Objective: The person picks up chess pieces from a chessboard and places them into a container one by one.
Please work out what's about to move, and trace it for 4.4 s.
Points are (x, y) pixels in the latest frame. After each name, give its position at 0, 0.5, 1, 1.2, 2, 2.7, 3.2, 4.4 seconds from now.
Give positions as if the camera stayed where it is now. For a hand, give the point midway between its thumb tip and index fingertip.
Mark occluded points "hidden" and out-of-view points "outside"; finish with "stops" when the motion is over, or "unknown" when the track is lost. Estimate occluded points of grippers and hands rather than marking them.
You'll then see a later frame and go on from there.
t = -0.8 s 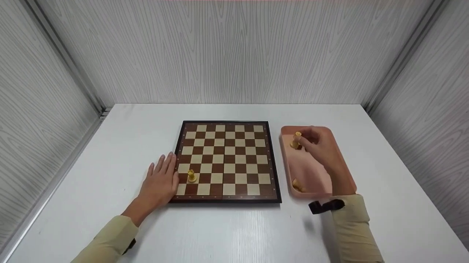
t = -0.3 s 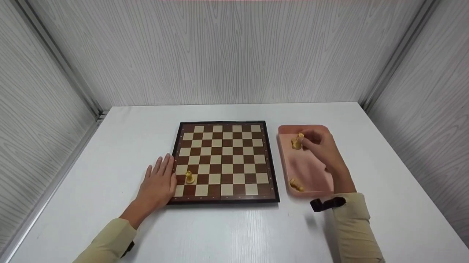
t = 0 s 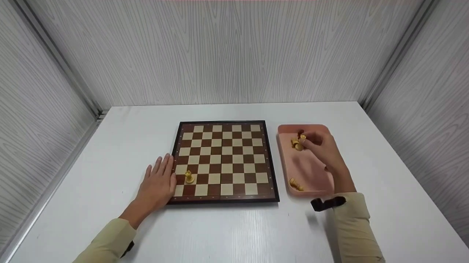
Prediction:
right hand: (298, 135) (301, 134) (292, 132) (286, 132) (260, 140) (224, 151) (209, 157) (184, 172)

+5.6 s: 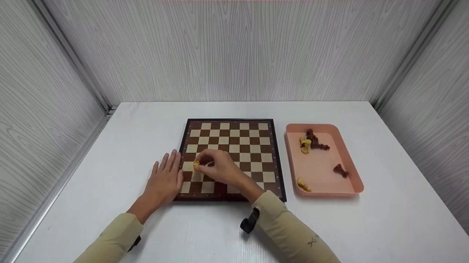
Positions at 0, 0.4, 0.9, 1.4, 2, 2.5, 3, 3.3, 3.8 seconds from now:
cream chess piece: (196, 166) (205, 165) (220, 161) (239, 157) (274, 147) (297, 143) (316, 141) (320, 144) (322, 146)
right hand: (193, 162) (201, 160) (215, 156) (235, 152) (270, 142) (295, 138) (314, 137) (317, 140) (318, 141)

